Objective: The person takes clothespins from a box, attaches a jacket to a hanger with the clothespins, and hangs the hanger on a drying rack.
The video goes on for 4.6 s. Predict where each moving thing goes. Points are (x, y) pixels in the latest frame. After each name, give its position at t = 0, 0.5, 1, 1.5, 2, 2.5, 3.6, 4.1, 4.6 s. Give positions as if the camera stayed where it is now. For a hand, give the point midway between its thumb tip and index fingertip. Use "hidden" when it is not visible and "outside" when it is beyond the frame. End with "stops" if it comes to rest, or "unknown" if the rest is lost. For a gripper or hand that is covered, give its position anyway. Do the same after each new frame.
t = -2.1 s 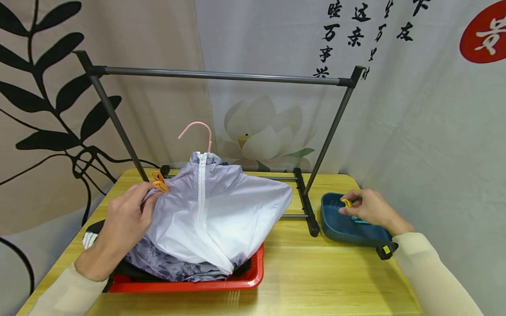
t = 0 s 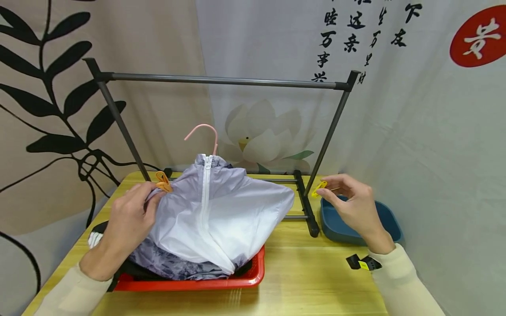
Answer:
yellow clothespin: (319, 188) (305, 185) (291, 182) (280, 180) (270, 179) (264, 180) stops
pink hanger: (216, 146) (220, 146) (220, 146) (220, 146) (220, 147) (221, 147) (225, 149) stops
orange clothespin: (164, 182) (167, 182) (168, 182) (168, 182) (169, 182) (169, 183) (172, 183) stops
left hand: (158, 194) (163, 194) (163, 194) (163, 194) (163, 194) (164, 194) (167, 193) stops
right hand: (315, 188) (305, 181) (293, 176) (281, 173) (270, 171) (263, 173) (261, 176) (262, 182) (263, 197)

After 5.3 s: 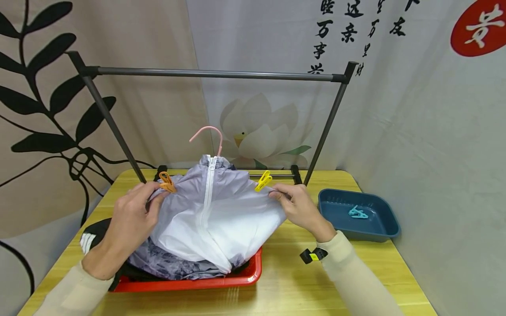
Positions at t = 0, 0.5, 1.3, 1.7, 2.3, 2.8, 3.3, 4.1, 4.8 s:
yellow clothespin: (263, 181) (268, 178) (282, 168) (290, 165) (306, 162) (311, 164) (320, 166) (322, 168) (322, 171)
lavender and white jacket: (211, 218) (212, 215) (218, 202) (224, 198) (237, 193) (241, 195) (249, 200) (252, 200) (256, 201)
pink hanger: (221, 146) (228, 140) (250, 121) (263, 117) (281, 112) (288, 115) (297, 120) (299, 123) (298, 124)
orange clothespin: (168, 182) (171, 173) (193, 145) (206, 138) (225, 130) (234, 132) (248, 137) (250, 140) (250, 141)
left hand: (162, 194) (160, 187) (155, 187) (169, 198) (200, 230) (194, 248) (147, 204) (202, 220) (217, 234)
right hand: (264, 196) (267, 192) (278, 184) (287, 181) (301, 178) (307, 181) (317, 180) (319, 184) (318, 186)

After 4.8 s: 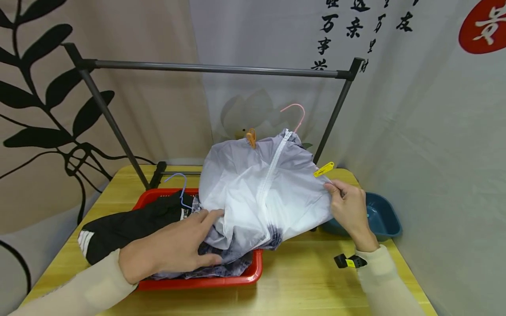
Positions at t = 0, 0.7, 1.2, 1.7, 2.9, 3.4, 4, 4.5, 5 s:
yellow clothespin: (324, 169) (325, 170) (325, 171) (322, 173) (346, 165) (346, 166) (346, 169) stops
lavender and white jacket: (258, 200) (258, 200) (259, 200) (264, 196) (296, 180) (297, 186) (297, 189) stops
pink hanger: (301, 122) (302, 122) (301, 122) (291, 126) (321, 108) (322, 111) (324, 114) stops
orange clothespin: (251, 139) (252, 139) (251, 140) (250, 141) (277, 120) (278, 122) (279, 124) stops
left hand: (218, 233) (220, 251) (215, 239) (213, 215) (279, 189) (275, 206) (249, 187) (279, 182) (265, 202)
right hand: (321, 185) (321, 187) (323, 187) (321, 187) (340, 181) (340, 184) (340, 186) stops

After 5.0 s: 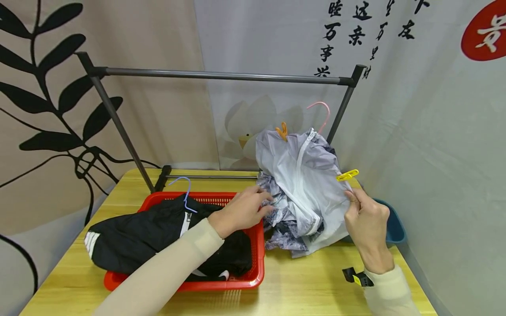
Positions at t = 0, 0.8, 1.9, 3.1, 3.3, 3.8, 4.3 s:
yellow clothespin: (348, 176) (348, 177) (345, 179) (346, 171) (344, 165) (342, 145) (331, 129)
lavender and white jacket: (302, 193) (301, 194) (300, 195) (299, 192) (296, 188) (289, 177) (278, 167)
pink hanger: (326, 121) (324, 123) (321, 126) (321, 118) (317, 111) (316, 87) (309, 69)
orange clothespin: (282, 132) (281, 133) (279, 137) (278, 129) (274, 124) (268, 104) (262, 90)
left hand: (267, 206) (212, 176) (121, 140) stops
right hand: (342, 192) (342, 194) (340, 196) (341, 188) (339, 181) (335, 163) (325, 148)

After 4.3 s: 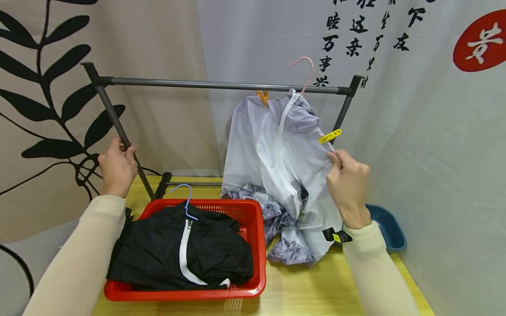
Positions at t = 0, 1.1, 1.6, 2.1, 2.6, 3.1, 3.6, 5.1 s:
yellow clothespin: (330, 136) (317, 152) stops
lavender and white jacket: (279, 173) (275, 182) (273, 182) (280, 177) stops
pink hanger: (309, 78) (296, 102) stops
orange clothespin: (263, 98) (258, 113) stops
blue hanger: (189, 200) (189, 200) (189, 200) (189, 200) (189, 200) (189, 200) (189, 200) (192, 190)
left hand: (127, 145) (127, 144) (126, 144) (126, 144) (126, 146) (126, 157) (152, 185) (167, 210)
right hand: (325, 154) (312, 168) (315, 170) (320, 177) (314, 197) (307, 209) (294, 214) (252, 223)

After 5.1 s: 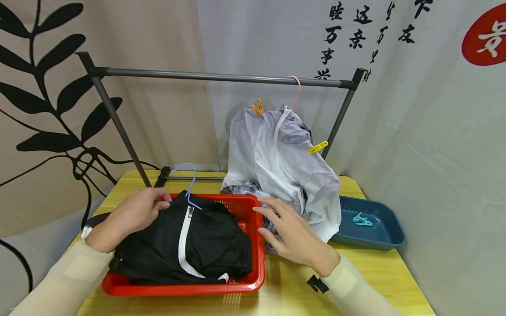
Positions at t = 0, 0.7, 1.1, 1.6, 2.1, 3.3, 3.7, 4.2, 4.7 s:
black jacket with white zipper: (181, 241) (182, 234) (186, 227) (194, 223) (202, 224) (216, 221) (219, 222) (222, 220) (225, 221)
blue hanger: (191, 185) (195, 173) (192, 159) (203, 149) (226, 149) (251, 150) (260, 151) (262, 147) (265, 146)
left hand: (165, 206) (168, 188) (165, 174) (176, 166) (193, 166) (175, 177) (172, 182) (181, 180) (180, 184)
right hand: (252, 219) (236, 211) (234, 210) (253, 209) (259, 202) (285, 198) (291, 199) (297, 196) (299, 193)

